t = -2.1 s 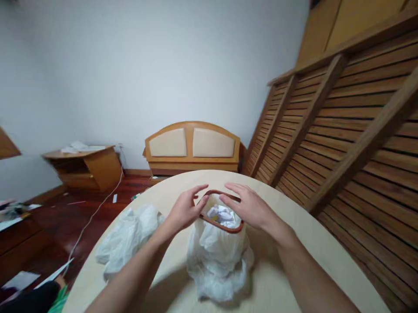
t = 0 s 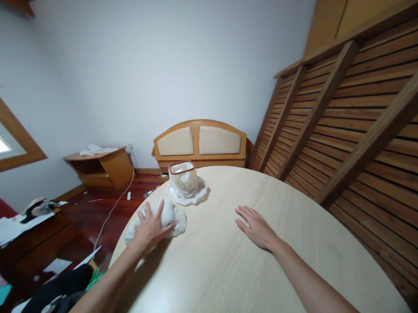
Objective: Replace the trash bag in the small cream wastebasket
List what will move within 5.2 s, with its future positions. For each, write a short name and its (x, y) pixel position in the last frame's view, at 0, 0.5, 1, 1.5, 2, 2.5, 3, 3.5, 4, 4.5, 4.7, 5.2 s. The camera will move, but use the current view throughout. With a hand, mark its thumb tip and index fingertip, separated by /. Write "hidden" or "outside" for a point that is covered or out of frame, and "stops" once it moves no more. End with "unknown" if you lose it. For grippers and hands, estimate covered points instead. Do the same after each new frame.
empty crumpled white plastic bag: (159, 220) (165, 195) (164, 213) (156, 216) stops
left hand: (174, 220)/(163, 201) (163, 204)/(168, 199) (159, 203)/(160, 205) (222, 225)/(223, 212) (224, 223)/(226, 211) stops

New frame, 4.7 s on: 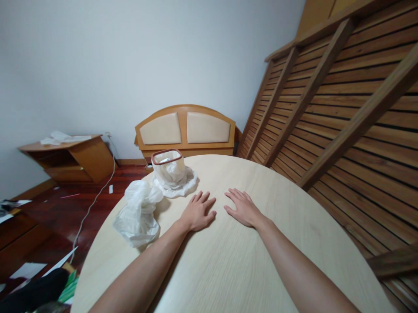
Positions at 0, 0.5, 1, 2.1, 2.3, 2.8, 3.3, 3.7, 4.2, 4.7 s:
small cream wastebasket: (170, 170) (170, 170) (170, 170) (182, 176) (197, 179) (212, 190) (214, 193) (224, 201) (230, 210) (226, 216)
brown wastebasket rim ring: (167, 156) (167, 156) (167, 156) (179, 162) (194, 166) (208, 174) (210, 174) (222, 182) (230, 191) (227, 198)
white trash bag with paper scraps: (174, 178) (174, 178) (174, 178) (187, 183) (201, 187) (217, 200) (217, 205) (228, 215) (232, 222) (227, 224)
left hand: (215, 213)/(216, 199) (215, 213)/(215, 199) (208, 200)/(209, 190) (181, 175)/(184, 172) (194, 180)/(197, 176) (207, 189)/(212, 186) (208, 187)/(213, 185) (219, 198)/(225, 197) (220, 191)/(221, 184) (206, 181)/(208, 181)

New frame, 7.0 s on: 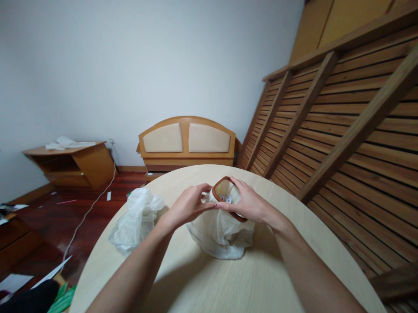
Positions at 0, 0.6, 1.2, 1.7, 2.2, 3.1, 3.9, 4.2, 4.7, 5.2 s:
small cream wastebasket: (223, 220) (223, 220) (223, 216) (225, 216) (225, 215) (222, 210) (226, 205) stops
brown wastebasket rim ring: (229, 199) (230, 199) (230, 194) (230, 190) (228, 187) (258, 183) (271, 202) (271, 206) (271, 197) (273, 198)
white trash bag with paper scraps: (221, 230) (221, 229) (223, 227) (225, 226) (227, 226) (225, 219) (228, 215) stops
left hand: (221, 205)/(218, 195) (220, 204)/(216, 197) (219, 202)/(212, 198) (217, 210)/(220, 188) (221, 209)/(222, 204) (214, 206)/(211, 203) (221, 204)/(216, 203) (221, 204)/(216, 202) (223, 203)/(218, 202) (206, 219)/(195, 202)

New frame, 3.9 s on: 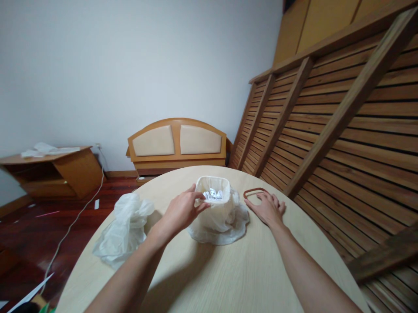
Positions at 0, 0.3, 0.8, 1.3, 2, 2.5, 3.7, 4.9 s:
white trash bag with paper scraps: (218, 215) (218, 215) (218, 213) (218, 212) (217, 211) (217, 210) (220, 203) (217, 209)
left hand: (210, 204)/(205, 203) (210, 204)/(206, 203) (212, 203)/(207, 203) (197, 220)/(185, 204) (188, 214)/(194, 217) (185, 213)/(189, 205) (199, 186)/(199, 187) (191, 193)/(200, 191)
right hand: (245, 199)/(255, 196) (248, 204)/(256, 197) (252, 199)/(255, 195) (240, 200)/(239, 199) (240, 206)/(237, 205) (244, 200)/(240, 198) (229, 183)/(223, 180) (226, 200)/(218, 200)

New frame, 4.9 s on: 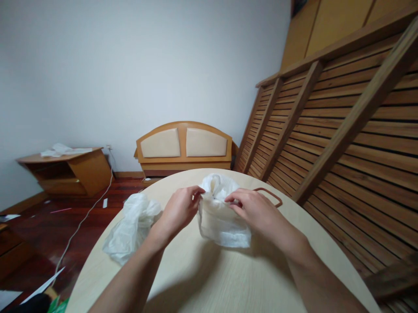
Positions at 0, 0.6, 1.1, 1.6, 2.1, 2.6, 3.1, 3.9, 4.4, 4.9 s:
white trash bag with paper scraps: (223, 212) (221, 198) (225, 190) (223, 189) (216, 190) (218, 194) (215, 189) (227, 201) (222, 205) (222, 198)
left hand: (198, 195)/(206, 193) (196, 194)/(204, 186) (172, 177)/(173, 175) (173, 175)/(176, 170) (179, 174)/(177, 173) (177, 174)/(173, 173) (184, 175)/(174, 177) (231, 229)/(219, 185) (199, 207)/(216, 191) (217, 202)/(229, 197)
right hand: (232, 204)/(225, 204) (238, 192)/(225, 188) (276, 184)/(260, 178) (275, 195)/(271, 191) (231, 205)/(232, 197) (238, 198)/(231, 198) (210, 218)/(218, 200) (239, 199)/(225, 190) (227, 205)/(223, 177) (217, 212)/(212, 180)

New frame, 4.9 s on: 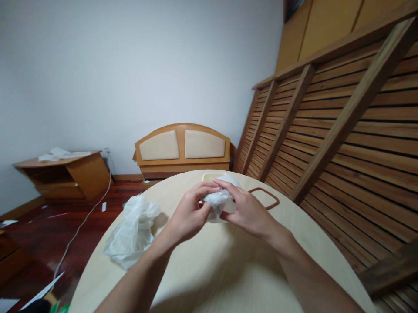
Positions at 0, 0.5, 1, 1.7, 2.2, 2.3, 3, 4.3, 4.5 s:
small cream wastebasket: (212, 193) (212, 193) (212, 193) (212, 193) (217, 202) (217, 203) (220, 202) (218, 197) (216, 196)
white trash bag with paper scraps: (219, 197) (222, 195) (224, 195) (224, 196) (229, 191) (229, 190) (238, 176) (262, 173) (262, 174)
left hand: (215, 201)/(226, 196) (225, 203)/(223, 203) (209, 202)/(217, 192) (222, 205)/(224, 194) (214, 198)/(217, 194) (215, 198)/(216, 199) (216, 199)/(215, 200) (210, 195)/(210, 195) (206, 193)/(207, 193)
right hand: (216, 211)/(210, 181) (224, 200)/(222, 194) (231, 195)/(228, 180) (218, 203)/(213, 189) (234, 194)/(227, 185) (236, 192)/(228, 182) (259, 175)/(255, 164) (286, 162)/(291, 151) (284, 162)/(290, 152)

